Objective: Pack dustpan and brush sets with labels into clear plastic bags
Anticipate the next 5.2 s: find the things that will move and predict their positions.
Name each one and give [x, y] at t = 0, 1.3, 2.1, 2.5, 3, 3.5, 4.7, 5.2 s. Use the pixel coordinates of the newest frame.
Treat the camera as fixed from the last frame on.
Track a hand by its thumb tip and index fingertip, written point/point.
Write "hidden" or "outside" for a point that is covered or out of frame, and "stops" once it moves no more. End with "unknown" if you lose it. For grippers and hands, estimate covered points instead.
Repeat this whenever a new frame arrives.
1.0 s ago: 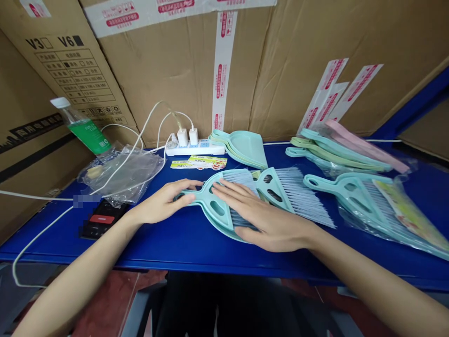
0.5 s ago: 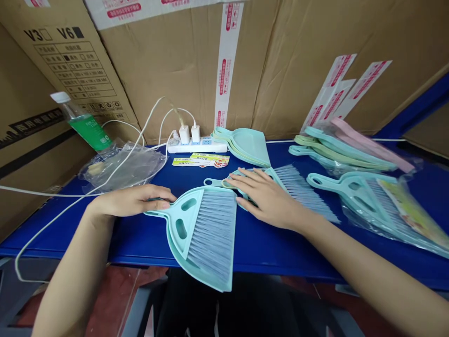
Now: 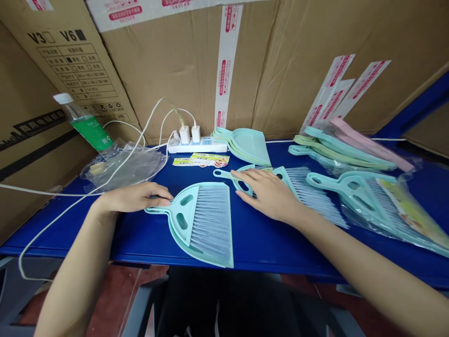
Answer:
mint dustpan with nested brush: [199, 219] [211, 213] [213, 221] [213, 221] [206, 215] [211, 204] [217, 215] [217, 215]
yellow-green product label: [206, 160] [206, 160] [206, 160] [206, 160] [206, 160] [206, 160] [206, 160] [225, 160]
mint hand brush: [245, 185] [249, 186] [243, 174] stops
left hand: [176, 207]/[173, 214] [190, 205]/[186, 210] [195, 211]/[186, 213] [195, 211]/[185, 213] [186, 198]/[186, 202] [188, 194]/[184, 201] [195, 179]/[197, 183] [223, 164]/[222, 165]
right hand: [238, 188]/[229, 173] [250, 186]/[236, 173] [224, 235]/[209, 199] [226, 223]/[211, 198] [255, 178]/[244, 168] [239, 193]/[226, 178] [232, 209]/[220, 194] [231, 209]/[221, 192]

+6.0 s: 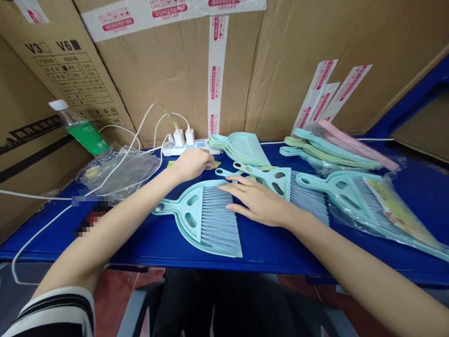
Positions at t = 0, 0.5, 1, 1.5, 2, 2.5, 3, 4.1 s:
yellow-green product label: [212, 164] [197, 181] [204, 190] [210, 199] [211, 203] [214, 205] [217, 209] [219, 213]
left hand: [203, 163]/[207, 168] [189, 187]/[195, 194] [201, 205]/[199, 213] [203, 212]/[208, 223] [207, 218]/[209, 226] [210, 226]/[213, 231] [214, 230]/[218, 225] [213, 224]/[220, 212]
right hand: [223, 205]/[214, 191] [226, 198]/[218, 194] [231, 193]/[224, 189] [233, 192]/[225, 189] [233, 193]/[225, 190] [232, 193]/[222, 185] [233, 193]/[221, 183] [226, 210]/[215, 187]

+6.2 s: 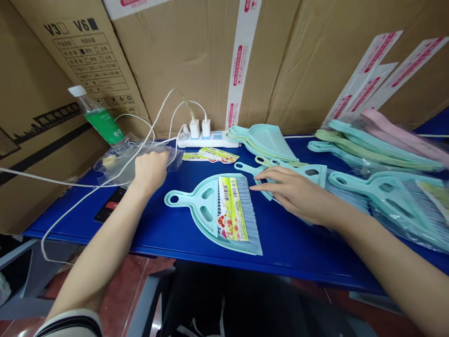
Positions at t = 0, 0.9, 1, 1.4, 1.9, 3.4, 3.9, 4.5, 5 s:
mint dustpan with nested brush: [216, 210] [216, 210] [216, 210] [216, 210] [216, 210] [217, 205] [218, 200] [215, 204] [217, 209]
yellow-green product label: [232, 209] [232, 209] [232, 209] [232, 209] [232, 209] [233, 204] [233, 199] [228, 203] [229, 207]
clear plastic bag: hidden [160, 189] [161, 190] [158, 197] [157, 203] [169, 200] [170, 206] [176, 196] [180, 194]
right hand: [270, 186]/[247, 192] [268, 188]/[246, 191] [266, 186]/[246, 186] [260, 190]/[244, 185] [257, 193]/[241, 188] [256, 196]/[241, 190] [255, 199]/[238, 191] [263, 195]/[242, 179] [242, 197]/[235, 175]

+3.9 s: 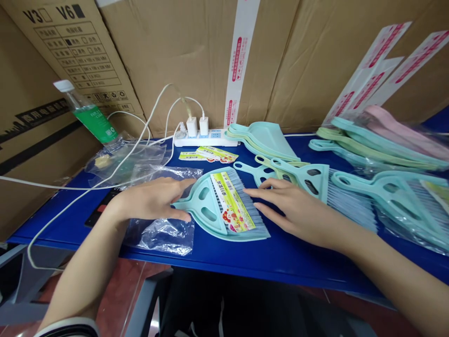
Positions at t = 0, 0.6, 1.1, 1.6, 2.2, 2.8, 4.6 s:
mint dustpan with nested brush: [216, 202] [213, 206] [216, 211] [228, 209] [233, 202] [243, 196] [258, 186]
yellow-green product label: [232, 201] [227, 206] [228, 209] [244, 201] [250, 196] [262, 189] [277, 179]
clear plastic bag: [163, 214] [171, 202] [173, 201] [177, 204] [176, 201] [176, 197] [187, 199]
left hand: [194, 218]/[200, 192] [186, 209]/[204, 182] [188, 207]/[210, 187] [208, 201]/[216, 180] [196, 187]/[212, 172] [188, 180]/[201, 164] [198, 186]/[191, 185]
right hand: [256, 201]/[238, 193] [265, 199]/[242, 181] [242, 200]/[234, 176] [243, 206]/[237, 176] [249, 201]/[239, 175] [258, 195]/[249, 170] [274, 192]/[262, 159]

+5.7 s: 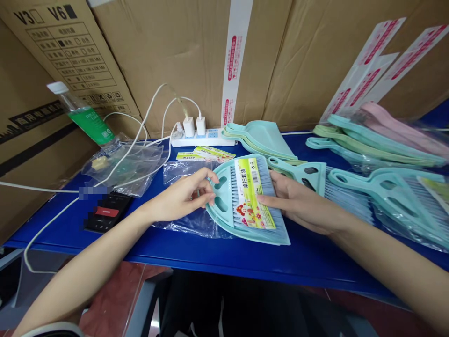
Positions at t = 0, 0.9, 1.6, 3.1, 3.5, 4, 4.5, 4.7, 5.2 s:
mint dustpan with nested brush: [236, 199] [230, 200] [229, 202] [206, 199] [208, 200] [208, 199] [200, 197] stops
yellow-green product label: [252, 193] [248, 196] [245, 200] [219, 199] [222, 201] [223, 200] [219, 198] [219, 198] [215, 202]
clear plastic bag: [194, 199] [199, 207] [201, 208] [206, 208] stops
left hand: [215, 196]/[217, 188] [179, 190]/[173, 200] [179, 190]/[178, 196] [156, 180]/[157, 187] [158, 178]/[161, 185] [168, 189]/[179, 184] [158, 186]/[173, 180] [158, 187]/[172, 180] [159, 180]/[179, 178]
right hand: [251, 199]/[239, 171] [246, 202]/[234, 176] [245, 195]/[253, 159] [244, 203]/[231, 186] [239, 206]/[231, 189] [238, 214]/[229, 195] [238, 215]/[229, 194] [238, 215]/[228, 193] [237, 222]/[226, 198]

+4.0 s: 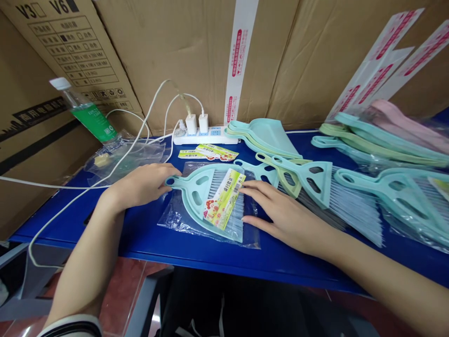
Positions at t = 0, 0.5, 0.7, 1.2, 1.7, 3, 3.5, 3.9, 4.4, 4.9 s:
yellow-green product label: [224, 198] [221, 196] [221, 197] [217, 200] [209, 202] stops
clear plastic bag: [210, 208] [209, 208] [209, 208] [209, 209] [211, 216] [215, 216] stops
left hand: [170, 186]/[181, 182] [160, 184]/[174, 178] [160, 184]/[174, 177] [161, 177]/[181, 176] [167, 172]/[183, 165] [204, 184]/[205, 168] [197, 176]/[199, 167] [197, 176]/[198, 169] [196, 175]/[197, 168] [178, 175]/[176, 174]
right hand: [240, 213]/[231, 193] [240, 214]/[231, 192] [241, 214]/[231, 191] [239, 220]/[228, 196] [250, 202]/[238, 193] [249, 217]/[237, 199] [255, 205]/[243, 210] [257, 209]/[232, 210] [249, 214]/[230, 212] [247, 204]/[240, 194]

